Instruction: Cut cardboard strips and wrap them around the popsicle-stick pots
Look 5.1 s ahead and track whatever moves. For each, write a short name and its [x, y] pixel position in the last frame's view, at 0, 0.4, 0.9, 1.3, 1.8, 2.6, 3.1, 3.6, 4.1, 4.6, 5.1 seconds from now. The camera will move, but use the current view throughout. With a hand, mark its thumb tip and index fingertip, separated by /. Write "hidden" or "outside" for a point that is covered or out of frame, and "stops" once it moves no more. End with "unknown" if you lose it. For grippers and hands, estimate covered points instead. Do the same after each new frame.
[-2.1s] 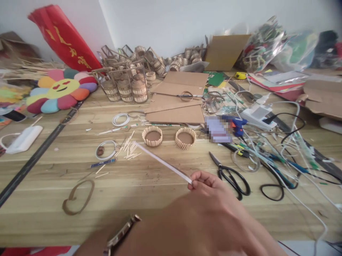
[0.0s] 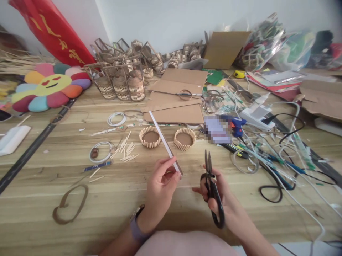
cardboard strip with white tape: [166, 143] [158, 142] [159, 144] [159, 145] [160, 145] [159, 148] [160, 149] [161, 150] [165, 151] [165, 153] [164, 159]
black scissors: [212, 186] [192, 194] [191, 194] [190, 193] [192, 193] [192, 195] [191, 195] [190, 195] [191, 194] [190, 194] [190, 197]
left hand: [178, 172]/[177, 159] [173, 170]/[172, 156] [173, 170]/[172, 156] [173, 170]/[172, 155] [175, 170]/[173, 156] [168, 160]/[168, 175] [170, 166]/[170, 177] [173, 167]/[170, 178] [176, 171]/[174, 183] [177, 173]/[176, 186] [169, 165]/[165, 180]
right hand: [209, 196]/[202, 169] [190, 199]/[177, 185] [186, 194]/[179, 190] [185, 194]/[178, 191] [185, 193]/[180, 195] [183, 195]/[178, 193] [187, 201]/[177, 193] [188, 200]/[177, 194] [188, 202]/[178, 192] [188, 198]/[177, 194] [188, 201]/[179, 199]

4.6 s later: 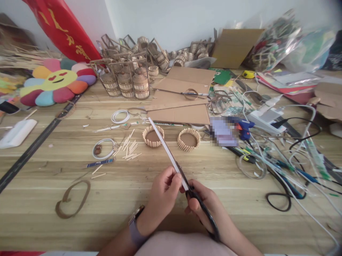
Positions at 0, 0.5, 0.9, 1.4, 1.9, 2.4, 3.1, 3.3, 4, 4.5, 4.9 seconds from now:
cardboard strip with white tape: [169, 154] [168, 160] [170, 160] [172, 161] [176, 164] [169, 165] [171, 166] [172, 166] [180, 171] [177, 174] [178, 175]
black scissors: [195, 198] [195, 200] [196, 201] [197, 201] [198, 201] [197, 205] [198, 204] [198, 203] [203, 202] stops
left hand: [181, 174]/[179, 188] [173, 166]/[168, 181] [175, 169]/[170, 183] [179, 172]/[175, 186] [176, 170]/[174, 185] [170, 166]/[167, 180] [174, 168]/[169, 181] [175, 168]/[170, 181] [177, 168]/[173, 183] [177, 169]/[172, 181] [176, 168]/[172, 180]
right hand: [192, 202]/[180, 196] [192, 205]/[182, 201] [193, 204]/[181, 200] [196, 203]/[182, 201] [200, 204]/[184, 201] [195, 206]/[181, 205] [194, 206]/[185, 204] [193, 205]/[186, 203] [198, 202]/[186, 200] [200, 210]/[193, 206] [199, 210]/[195, 206]

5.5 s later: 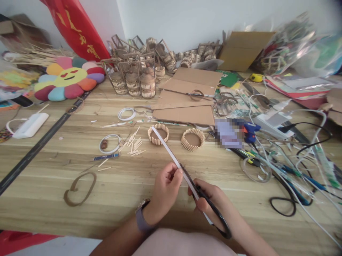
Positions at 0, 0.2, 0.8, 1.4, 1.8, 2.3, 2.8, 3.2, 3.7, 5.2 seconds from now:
cardboard strip with white tape: [183, 174] [186, 176] [188, 181] [188, 181] [189, 181] [191, 184] [194, 189] [192, 187] [193, 189] [196, 194]
black scissors: [204, 198] [204, 195] [211, 202] [207, 199] [206, 198] [204, 196] [208, 197] [206, 197] [204, 196] [207, 199]
right hand: [199, 201]/[192, 199] [198, 199]/[191, 198] [209, 209]/[203, 206] [205, 207]/[202, 204] [202, 206]/[199, 201] [195, 200]/[198, 198] [206, 203]/[198, 202] [198, 204]/[196, 198] [198, 202]/[196, 199] [202, 204]/[196, 201]

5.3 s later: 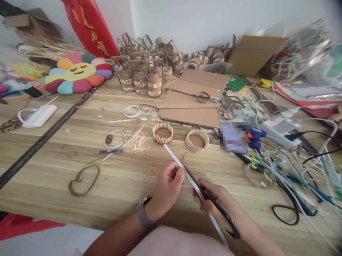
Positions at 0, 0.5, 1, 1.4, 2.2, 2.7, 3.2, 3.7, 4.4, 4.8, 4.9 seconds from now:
cardboard strip with white tape: [199, 193] [199, 194] [201, 196] [202, 196] [208, 200] [211, 199] [211, 201] [211, 202] [197, 184] stops
black scissors: [210, 200] [209, 199] [209, 198] [212, 188] [216, 198] [219, 194] [213, 195] [208, 198] stops
left hand: [184, 169]/[180, 178] [184, 169]/[180, 179] [188, 173]/[184, 183] [188, 173]/[184, 184] [176, 156]/[173, 166] [185, 161]/[183, 171] [191, 164]/[186, 174] stops
right hand: [206, 203]/[197, 201] [207, 205]/[200, 203] [203, 201]/[198, 200] [202, 187]/[198, 187] [201, 200]/[202, 195] [202, 198]/[203, 194] [197, 196]/[195, 188] [189, 198]/[197, 192] [188, 197]/[199, 196] stops

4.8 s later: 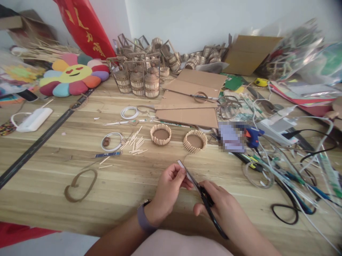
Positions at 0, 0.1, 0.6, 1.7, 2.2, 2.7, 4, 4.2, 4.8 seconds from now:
cardboard strip with white tape: [196, 185] [196, 185] [197, 187] [199, 189] [216, 212] [205, 189] [225, 186] [221, 186] [223, 189]
black scissors: [206, 199] [206, 199] [207, 199] [206, 198] [221, 174] [225, 175] stops
left hand: [190, 167]/[186, 176] [190, 167]/[186, 176] [193, 169]/[189, 178] [197, 174]/[192, 182] [194, 174]/[188, 180] [201, 177]/[193, 183] [184, 177]/[183, 193] [169, 170]/[168, 189] [184, 183]/[181, 189]
right hand: [188, 199]/[198, 197] [189, 199]/[198, 196] [190, 197]/[198, 197] [189, 195]/[201, 200] [223, 177]/[219, 167] [207, 189]/[211, 204] [195, 177]/[192, 181] [186, 176]/[186, 185] [185, 181]/[184, 191]

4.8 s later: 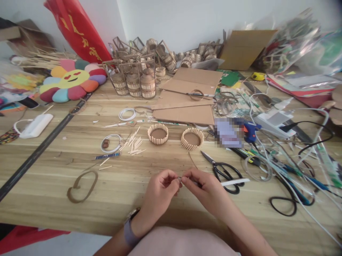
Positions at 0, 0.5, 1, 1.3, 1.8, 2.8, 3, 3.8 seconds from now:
cardboard strip with white tape: [218, 184] [220, 185] [224, 188] [221, 188] [215, 177] [214, 176] [214, 176] [201, 178]
white tape backing paper: hidden hidden hidden hidden [186, 184] [190, 179] [189, 180] [219, 165]
left hand: [181, 180]/[178, 186] [182, 189]/[182, 193] [187, 200]/[186, 204] [187, 196]/[185, 198] [182, 185]/[180, 190] [186, 188]/[186, 195] [184, 189]/[185, 196] [174, 191]/[170, 199]
right hand: [182, 178]/[182, 188] [185, 186]/[189, 196] [187, 197]/[192, 203] [185, 190]/[191, 199] [194, 180]/[191, 181] [195, 187]/[189, 177] [196, 187]/[192, 177] [223, 170]/[232, 161]

